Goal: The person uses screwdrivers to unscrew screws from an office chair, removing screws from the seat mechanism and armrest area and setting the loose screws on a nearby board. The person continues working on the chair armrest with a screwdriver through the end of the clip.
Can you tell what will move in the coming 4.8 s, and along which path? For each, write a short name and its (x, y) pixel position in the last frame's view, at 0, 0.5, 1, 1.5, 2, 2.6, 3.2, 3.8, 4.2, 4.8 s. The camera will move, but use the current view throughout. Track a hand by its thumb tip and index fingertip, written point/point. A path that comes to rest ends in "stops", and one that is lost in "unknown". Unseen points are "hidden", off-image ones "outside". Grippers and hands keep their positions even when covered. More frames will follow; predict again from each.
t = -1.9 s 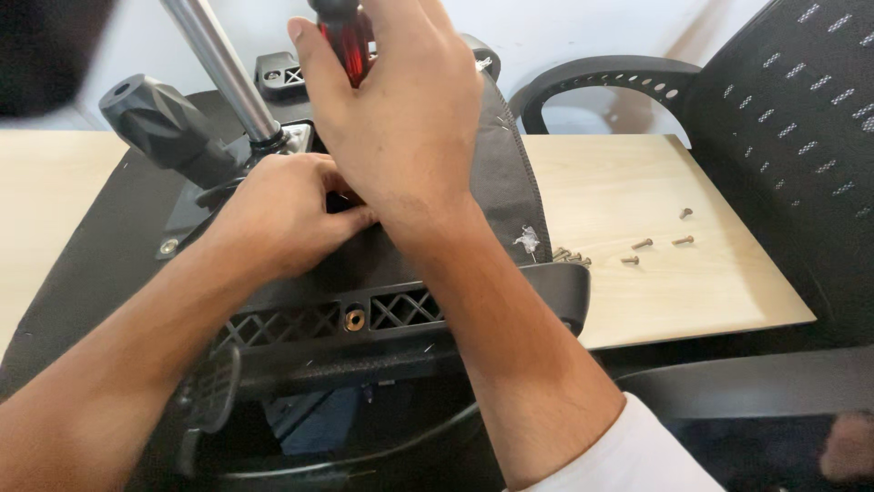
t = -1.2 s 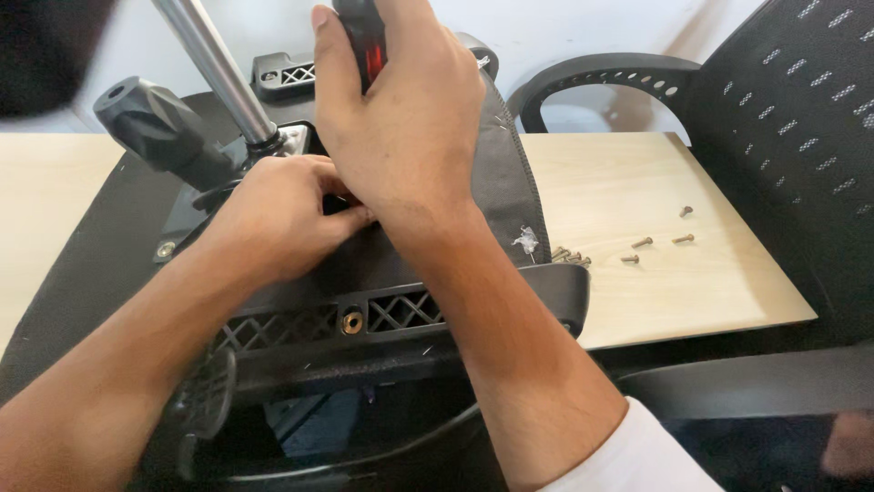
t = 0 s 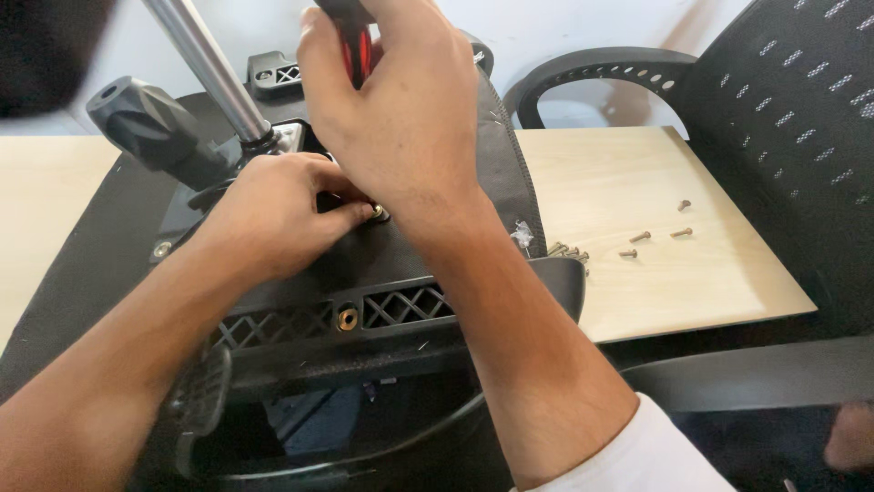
red and black screwdriver: (358, 66) (331, 68) (326, 78) (305, 92) (327, 76) (342, 69) (345, 64) (319, 73) (304, 77) (355, 71)
left hand: (361, 214)/(365, 193) (360, 211)/(348, 196) (353, 209)/(338, 196) (364, 195)/(354, 174) (346, 210)/(341, 194) (367, 207)/(352, 191) (362, 207)/(349, 188) (349, 255)/(355, 215) (348, 257)/(338, 232) (354, 259)/(359, 203)
right hand: (305, 15)/(324, 11) (288, 33)/(306, 3) (268, 35)/(295, 13) (256, 64)/(271, 19) (276, 34)/(300, 18) (291, 26)/(319, 2) (292, 25)/outside (256, 26)/outside (269, 52)/(275, 12) (311, 30)/outside

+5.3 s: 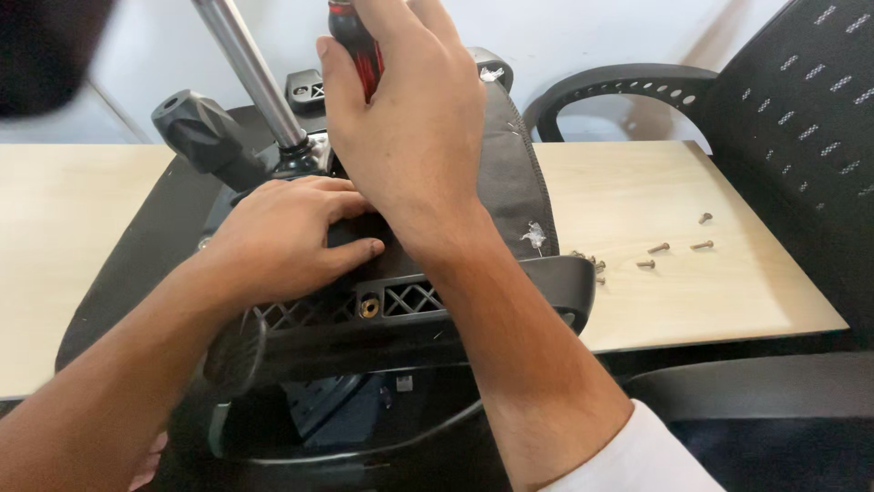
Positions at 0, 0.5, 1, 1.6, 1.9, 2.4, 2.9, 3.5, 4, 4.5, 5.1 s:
red and black screwdriver: (367, 79) (347, 97) (384, 84) (351, 90) (363, 94) (371, 91) (382, 89) (390, 85) (360, 94) (373, 89) (368, 96)
left hand: (376, 251)/(386, 207) (375, 250)/(371, 222) (370, 254)/(387, 200) (369, 253)/(377, 203) (369, 251)/(378, 202) (369, 252)/(380, 203) (366, 250)/(383, 200) (367, 251)/(382, 201) (369, 250)/(371, 209) stops
right hand: (325, 39)/outside (305, 65)/(306, 2) (345, 47)/outside (318, 58)/outside (314, 59)/outside (326, 61)/(338, 6) (344, 47)/outside (345, 46)/outside (331, 58)/outside (339, 52)/outside (339, 56)/outside

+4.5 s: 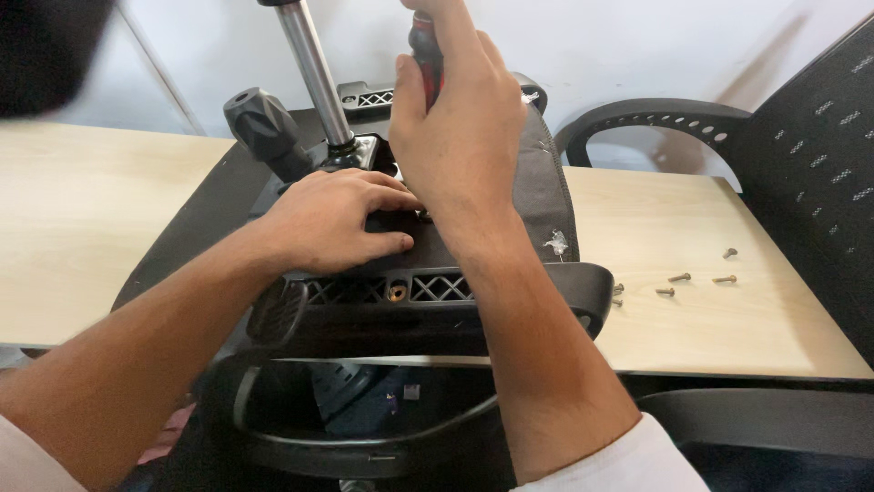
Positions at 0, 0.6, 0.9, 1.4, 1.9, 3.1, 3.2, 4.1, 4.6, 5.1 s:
red and black screwdriver: (432, 90) (428, 96) (421, 95) (407, 96) (421, 91) (426, 91) (428, 90) (445, 83) (430, 81) (464, 84)
left hand: (403, 245)/(415, 201) (403, 245)/(414, 205) (402, 246)/(408, 212) (403, 246)/(403, 216) (403, 247)/(415, 198) (403, 244)/(415, 201) (406, 243)/(412, 202) (402, 244)/(418, 200) (408, 241)/(422, 198) (408, 227)/(422, 200)
right hand: (406, 55)/(414, 6) (406, 58)/outside (389, 59)/outside (385, 62)/(382, 1) (392, 60)/outside (390, 64)/outside (394, 63)/outside (425, 56)/(429, 2) (400, 56)/(418, 11) (443, 46)/(454, 35)

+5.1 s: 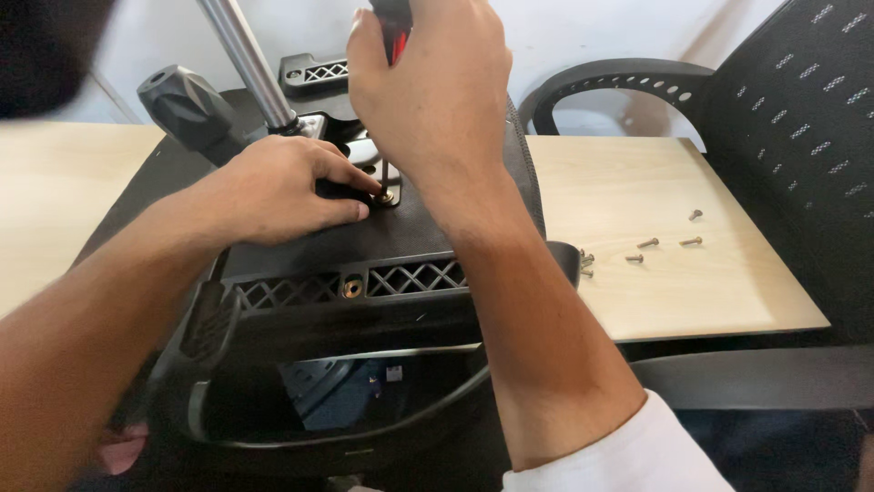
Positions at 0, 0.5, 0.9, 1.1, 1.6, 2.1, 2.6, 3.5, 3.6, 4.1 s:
red and black screwdriver: (393, 55) (355, 58) (392, 57) (375, 55) (380, 74) (384, 66) (401, 73) (387, 53) (385, 48) (374, 51)
left hand: (358, 215)/(372, 185) (369, 200)/(359, 185) (358, 216)/(372, 189) (359, 212)/(359, 190) (355, 196)/(335, 176) (366, 204)/(361, 177) (369, 214)/(368, 199) (358, 215)/(361, 195) stops
right hand: (364, 11)/outside (339, 39)/(343, 26) (347, 16)/outside (340, 22)/outside (341, 56)/outside (337, 53)/(356, 8) (354, 50)/outside (342, 29)/outside (345, 19)/outside (320, 27)/(348, 18)

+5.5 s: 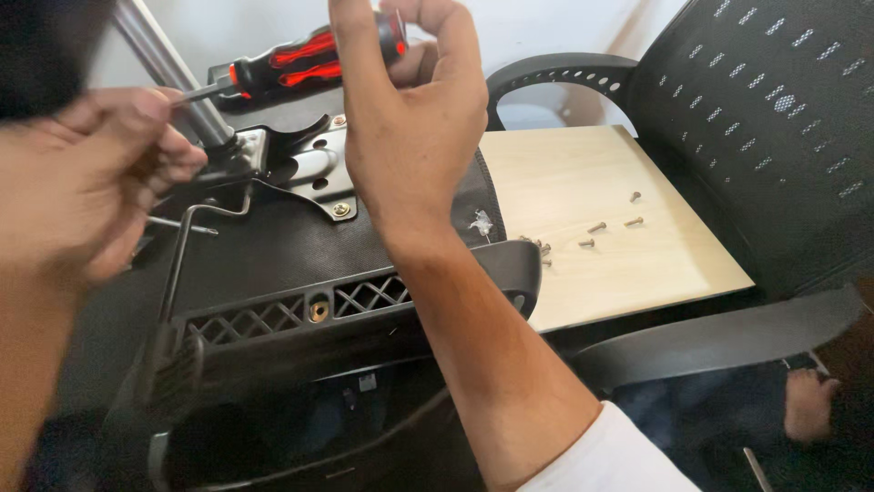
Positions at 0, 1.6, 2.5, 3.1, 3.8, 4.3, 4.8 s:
red and black screwdriver: (280, 72) hidden hidden hidden outside stops
teal-handled screwdriver: hidden (100, 218) (110, 166) (261, 108) (317, 100) (312, 106) (298, 106)
right hand: (343, 2)/(375, 23) (142, 234)/(153, 227) (186, 204)/(173, 206) (227, 23)/(234, 16) (292, 28)/(325, 22) (270, 40)/outside (249, 54)/outside

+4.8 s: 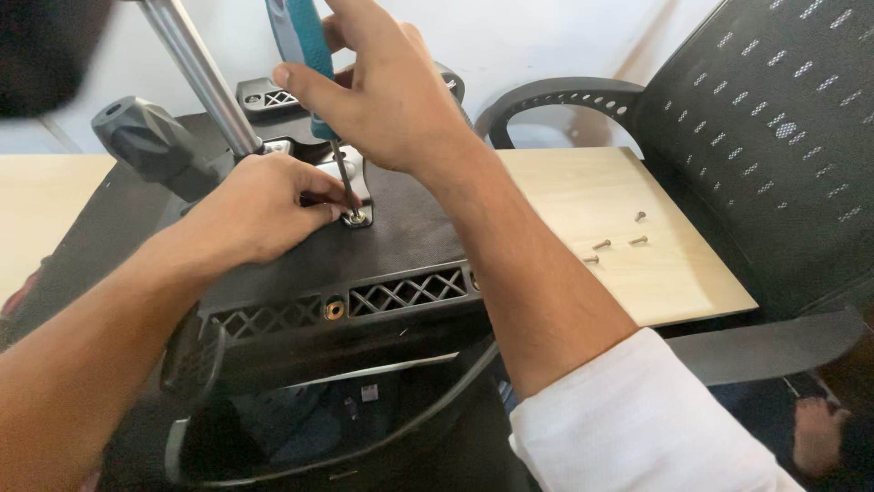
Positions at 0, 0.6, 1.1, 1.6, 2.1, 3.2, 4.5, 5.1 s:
teal-handled screwdriver: (324, 120) (320, 119) (340, 119) (344, 114) (240, 151) (70, 248) (46, 248) (54, 261)
left hand: (335, 212)/(354, 202) (337, 215)/(355, 203) (336, 236)/(346, 209) (300, 235)/(311, 203) (133, 245)/(148, 234) (158, 353)/(168, 344) (147, 363)/(170, 343) (148, 358)/(169, 345)
right hand: (283, 72)/outside (287, 86)/outside (304, 70)/outside (302, 55)/(333, 28) (224, 64)/(261, 49) (2, 184)/(41, 152) outside outside/(3, 157)

